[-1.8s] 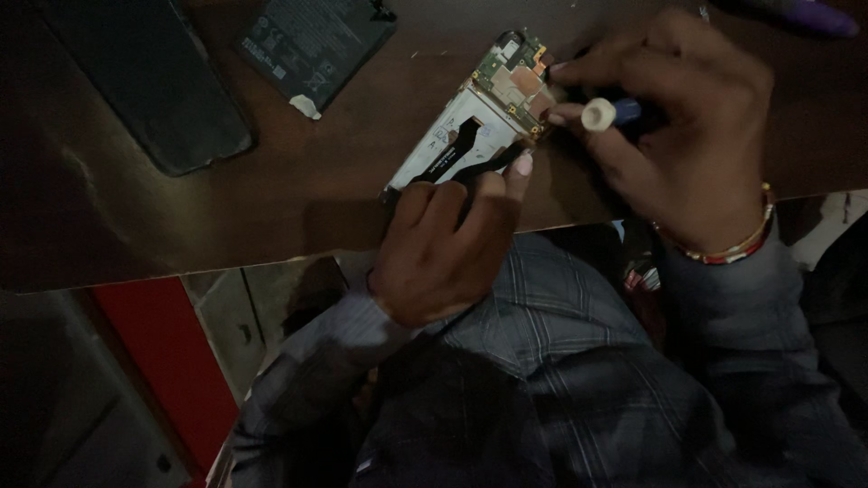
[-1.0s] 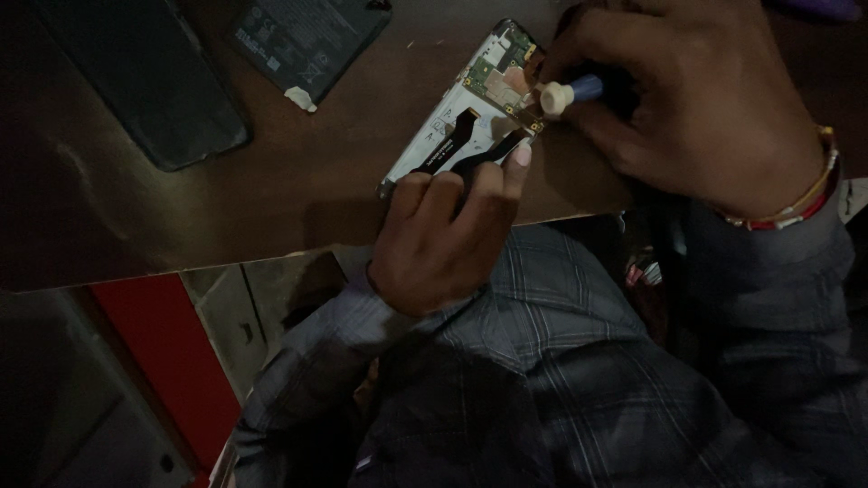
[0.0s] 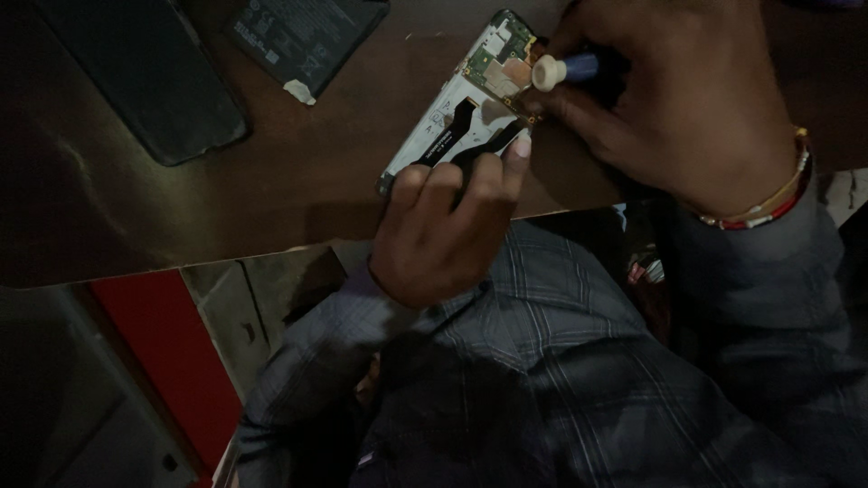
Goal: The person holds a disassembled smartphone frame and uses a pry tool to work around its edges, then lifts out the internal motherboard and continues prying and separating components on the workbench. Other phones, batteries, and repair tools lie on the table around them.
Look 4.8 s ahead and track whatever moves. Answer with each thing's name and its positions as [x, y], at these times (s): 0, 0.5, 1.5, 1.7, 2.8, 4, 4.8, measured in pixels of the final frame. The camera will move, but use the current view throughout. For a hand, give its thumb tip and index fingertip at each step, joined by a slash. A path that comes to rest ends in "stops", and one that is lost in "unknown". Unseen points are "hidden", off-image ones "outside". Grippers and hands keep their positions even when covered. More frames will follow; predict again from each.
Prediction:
blue screwdriver with cream cap: [575, 68] [561, 68] [530, 86] [535, 79] [573, 56] [590, 150] [602, 118]
left hand: [484, 182]/[512, 142] [481, 178]/[503, 140] [491, 187]/[502, 162] [483, 179]/[503, 155] [475, 176]/[500, 128] [483, 182]/[505, 143] [480, 185]/[502, 147]
right hand: [543, 100]/[573, 55] [538, 92]/[575, 71] [495, 108]/[541, 53] [501, 103]/[537, 28] [515, 65]/[553, 40] [571, 133]/[561, 84] [565, 107]/[547, 63]

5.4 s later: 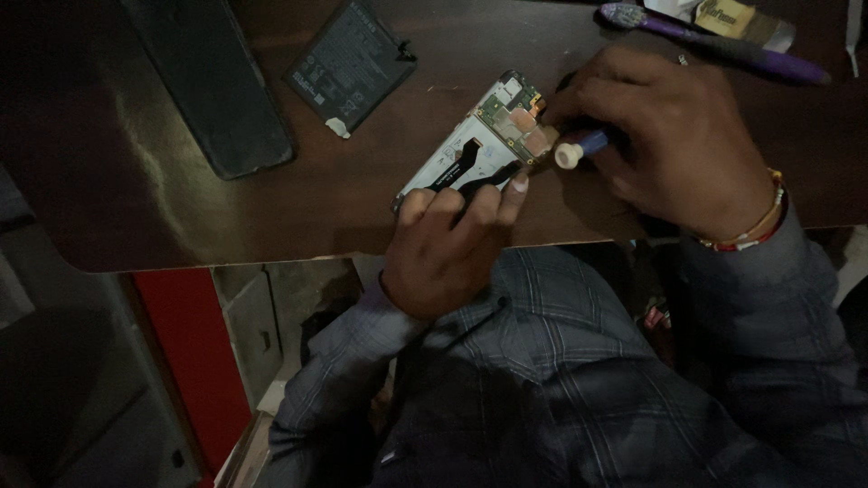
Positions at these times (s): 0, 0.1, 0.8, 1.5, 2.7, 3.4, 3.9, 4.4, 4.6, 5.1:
blue screwdriver with cream cap: [590, 145] [589, 144] [584, 151] [553, 201] [560, 242] [552, 239] [560, 237] [557, 232] [558, 229] [579, 211]
right hand: [586, 131]/[555, 112] [579, 128]/[550, 109] [553, 159]/[560, 115] [544, 206]/[546, 122] [564, 208]/[543, 164] [561, 209]/[542, 165] [541, 213]/[549, 171] [541, 213]/[548, 159] [554, 214]/[548, 159] [546, 161]/[551, 134]

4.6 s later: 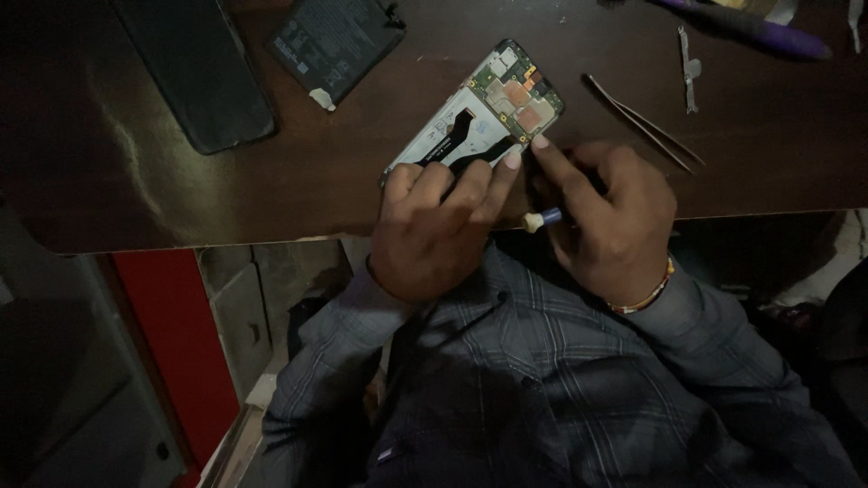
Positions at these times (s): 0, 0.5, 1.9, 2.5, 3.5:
blue screwdriver with cream cap: [551, 217] [572, 196] [570, 195] [567, 196] [575, 206]
right hand: [547, 202]/[542, 144] [539, 145]/[545, 116] [537, 144]/[543, 113] [538, 140]/[542, 111] [544, 145]/[558, 126]

